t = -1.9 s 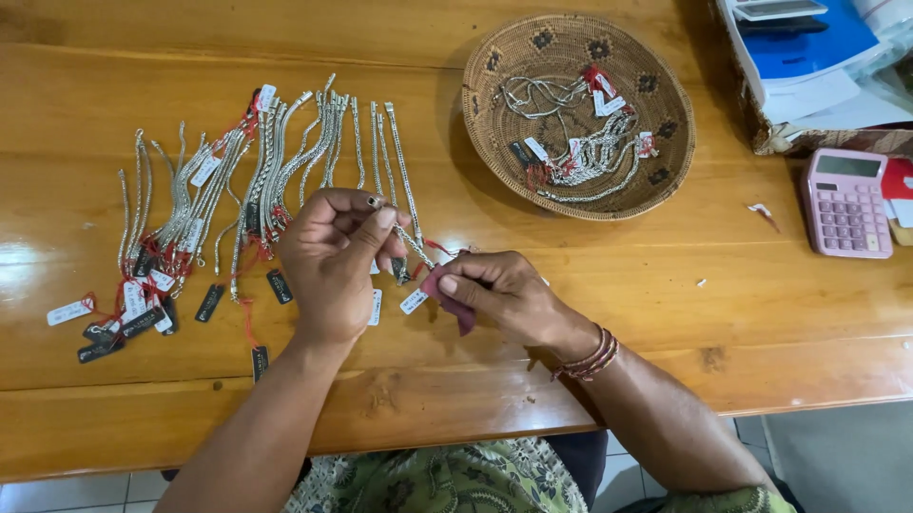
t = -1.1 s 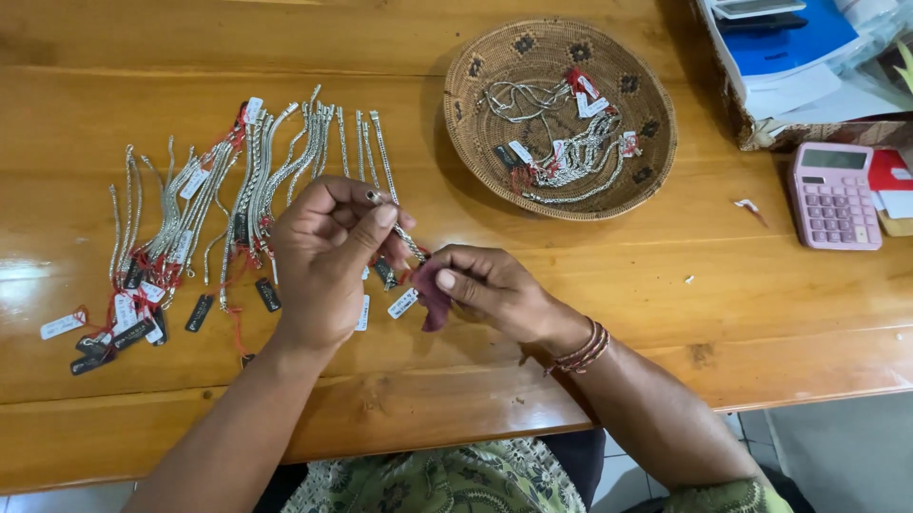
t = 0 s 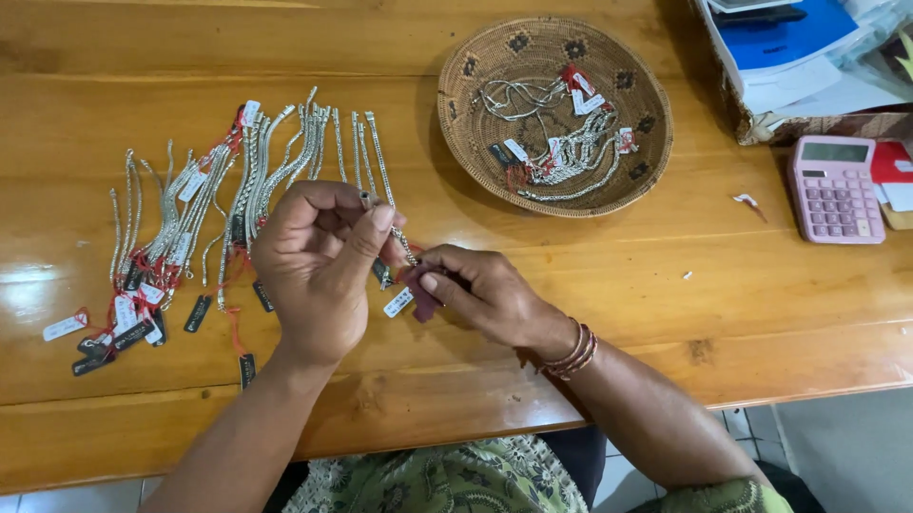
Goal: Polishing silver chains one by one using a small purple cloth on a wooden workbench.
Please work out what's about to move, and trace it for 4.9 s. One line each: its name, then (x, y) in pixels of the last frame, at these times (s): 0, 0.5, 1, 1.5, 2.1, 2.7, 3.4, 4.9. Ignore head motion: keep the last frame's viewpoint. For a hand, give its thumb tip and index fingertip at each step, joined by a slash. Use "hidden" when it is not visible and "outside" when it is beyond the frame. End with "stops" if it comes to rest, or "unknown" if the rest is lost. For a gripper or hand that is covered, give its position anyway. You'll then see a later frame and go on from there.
silver chain bracelet with tags: (401, 242) (400, 248) (403, 253) (407, 258) (411, 260) (409, 253) (410, 267) (430, 311)
small purple cloth: (422, 292) (429, 317) (438, 320) (429, 329) (425, 325) (428, 329) (429, 284) (450, 257)
left hand: (387, 207)/(372, 208) (370, 191)/(363, 190) (379, 199)/(374, 193) (391, 209)/(382, 205) (393, 211)/(386, 209) (398, 221)/(393, 220) (391, 239)/(388, 241) (448, 248)/(441, 245)
right hand: (423, 273)/(410, 293) (419, 299)/(408, 317) (428, 303)/(430, 325) (419, 310)/(418, 329) (415, 315)/(403, 322) (422, 317)/(408, 314) (425, 269)/(423, 287) (433, 268)/(445, 257)

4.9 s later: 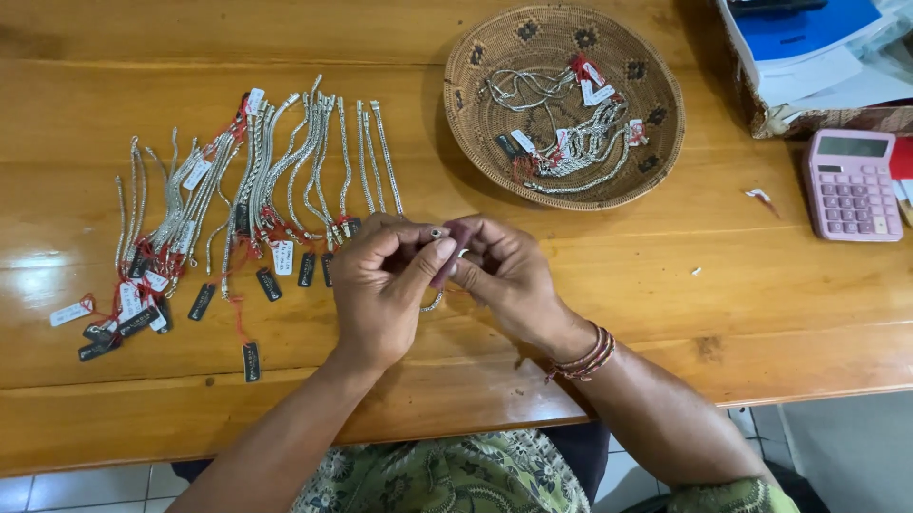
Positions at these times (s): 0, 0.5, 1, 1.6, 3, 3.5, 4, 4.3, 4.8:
silver chain bracelet with tags: (431, 304) (421, 252) (422, 258) hidden hidden hidden (410, 280) (390, 254) (375, 261)
small purple cloth: (452, 249) (429, 270) (430, 286) (429, 283) (437, 287) (437, 291) (429, 307) (432, 300) (424, 310)
left hand: (450, 240)/(443, 236) (422, 224)/(428, 232) (424, 220)/(429, 232) (426, 227)/(427, 235) (438, 244)/(433, 248) (444, 249)/(437, 257) (430, 231)/(429, 243) (430, 240)/(432, 243) (285, 156)/(313, 175)
right hand: (434, 260)/(447, 249) (432, 267)/(430, 292) (429, 276)/(425, 301) (433, 282)/(424, 298) (421, 286)/(429, 309) (429, 283)/(437, 311) (426, 294)/(416, 298) (422, 293)/(421, 305) (425, 291)/(436, 318)

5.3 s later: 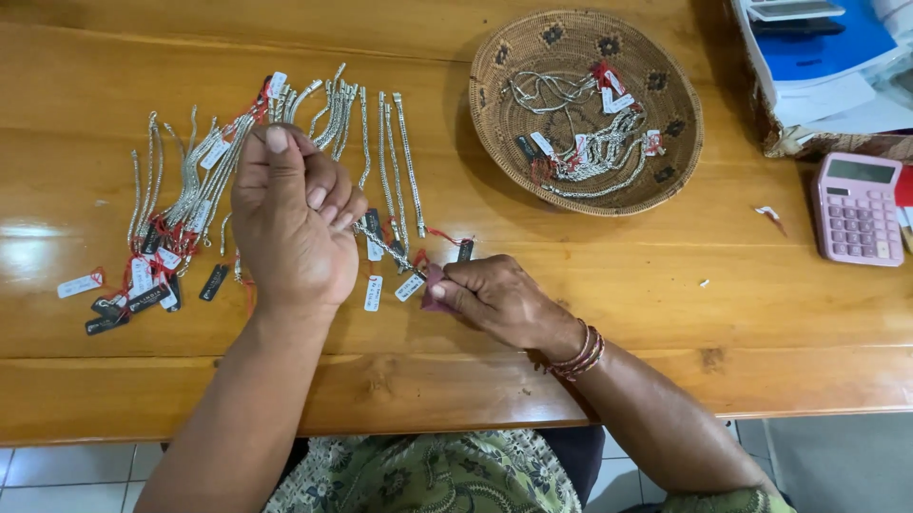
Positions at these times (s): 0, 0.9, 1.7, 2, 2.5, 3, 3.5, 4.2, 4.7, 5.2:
silver chain bracelet with tags: (375, 239) (368, 232) (388, 240) (398, 244) (397, 245) (393, 246) (392, 241) (387, 240) (396, 239) (402, 235)
small purple cloth: (435, 289) (438, 288) (456, 288) (450, 290) (459, 267) (460, 279) (463, 289) (452, 291) (452, 282) (458, 276)
left hand: (271, 128)/(303, 153) (230, 124)/(266, 142) (279, 135)/(314, 157) (296, 144)/(329, 166) (298, 151)/(330, 173) (292, 146)/(327, 171) (295, 152)/(311, 162) (284, 147)/(316, 151) (331, 157)/(347, 142) (331, 157)/(343, 143)
right hand: (430, 282)/(460, 311) (444, 277)/(423, 285) (443, 267)/(437, 287) (443, 271)/(424, 269) (437, 285)/(442, 288) (440, 278)/(446, 293) (453, 258)/(451, 296) (447, 273)/(422, 275) (448, 266)/(435, 274) (462, 249)/(472, 241)

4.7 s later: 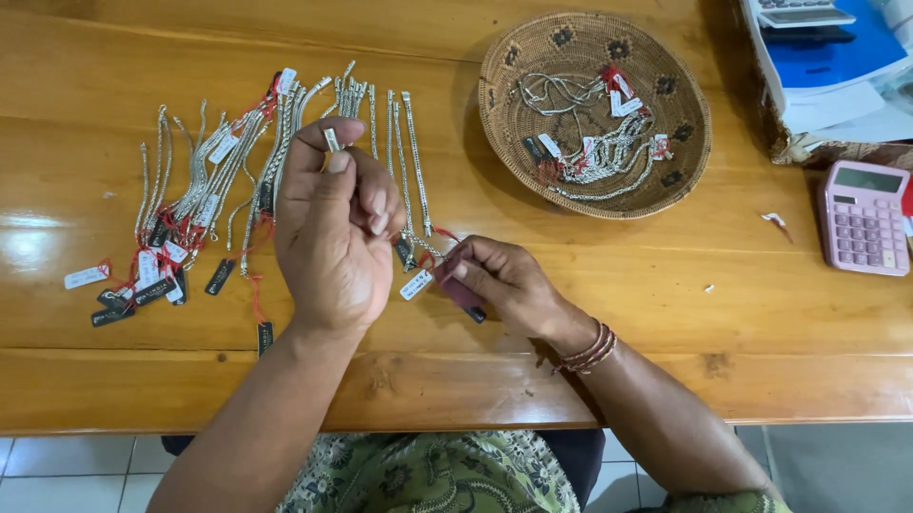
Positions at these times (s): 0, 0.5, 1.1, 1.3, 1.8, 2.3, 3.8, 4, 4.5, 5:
silver chain bracelet with tags: (404, 238) (409, 235) (415, 226) (414, 224) (394, 222) (384, 223) (336, 180) (396, 205) (471, 245) (477, 256)
small purple cloth: (458, 282) (464, 276) (462, 267) (464, 282) (456, 282) (456, 290) (475, 232) (493, 227) (490, 233) (490, 238)
left hand: (342, 155)/(358, 141) (342, 155)/(355, 142) (350, 142)/(359, 131) (348, 134)/(358, 125) (320, 130)/(328, 124) (292, 125)/(298, 122) (315, 145)/(335, 125) (397, 176)/(413, 152) (480, 232)/(512, 210) (479, 256)/(504, 205)
right hand: (454, 266)/(440, 274) (468, 249)/(478, 242) (459, 261)/(473, 290) (459, 265)/(436, 267) (459, 264)/(455, 289) (448, 268)/(459, 297) (486, 236)/(468, 222) (503, 217)/(489, 204) (488, 239)/(497, 212) (485, 236)/(498, 222)

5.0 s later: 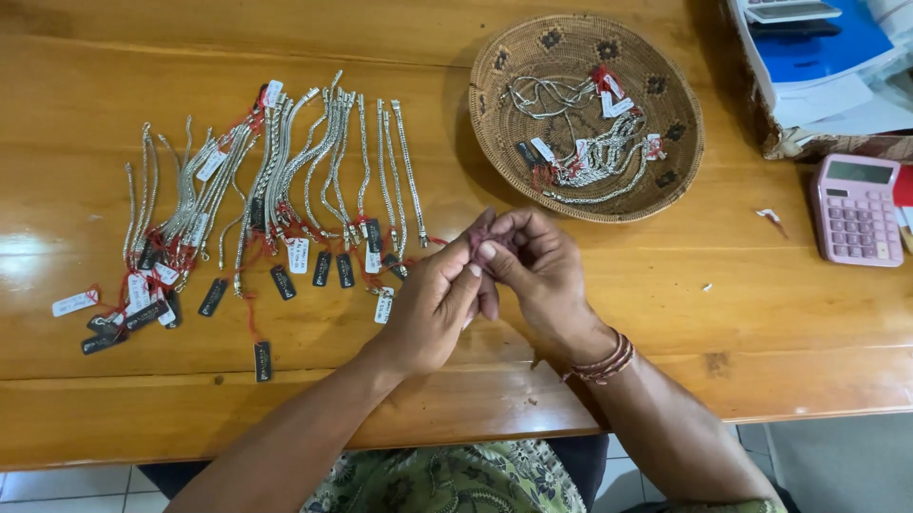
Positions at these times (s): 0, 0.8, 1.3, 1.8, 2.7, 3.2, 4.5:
silver chain bracelet with tags: (472, 266) (475, 261) (469, 237) (472, 264) (461, 263) (475, 259) (463, 272)
small purple cloth: (485, 248) (491, 256) (503, 252) (499, 262) stops
left hand: (474, 267)/(497, 215) (485, 257)/(503, 235) (468, 240)/(484, 253) (490, 263)/(498, 276) (481, 256)/(485, 267) (481, 266)/(487, 277) (474, 265)/(478, 274)
right hand: (479, 246)/(492, 232) (489, 235)/(494, 230) (507, 227)/(505, 223) (485, 234)/(482, 241) (482, 255)/(483, 218) (491, 234)/(489, 244) (482, 238)/(478, 259)

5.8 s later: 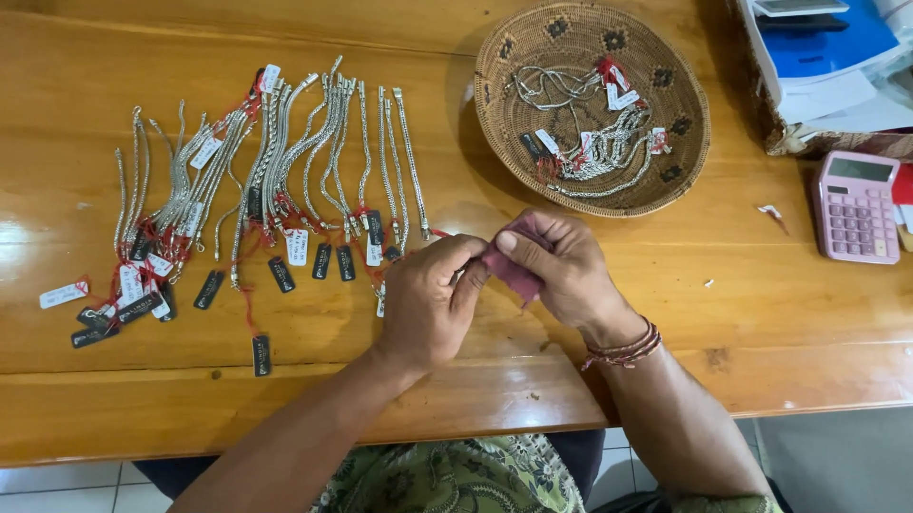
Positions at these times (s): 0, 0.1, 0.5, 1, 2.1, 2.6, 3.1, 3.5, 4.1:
silver chain bracelet with tags: (461, 272) (462, 272) (476, 266) (494, 259) (492, 273) (489, 263) (470, 263) (459, 268) (437, 263)
small purple cloth: (516, 262) (518, 262) (510, 260) (521, 265) (524, 272) (523, 255) (519, 227) (472, 234) (447, 261)
left hand: (493, 255)/(492, 264) (491, 255)/(491, 262) (491, 247)/(495, 265) (492, 259)/(500, 291) (504, 261)/(507, 297) (496, 261)/(504, 282) (464, 229)/(490, 233) (453, 224)/(478, 227) (429, 216)/(455, 213)
right hand: (498, 235)/(498, 254) (503, 229)/(501, 250) (503, 242)/(493, 236) (504, 242)/(495, 250) (507, 245)/(500, 257) (503, 247)/(504, 251) (519, 231)/(511, 216) (466, 253)/(461, 235) (442, 279)/(441, 261)

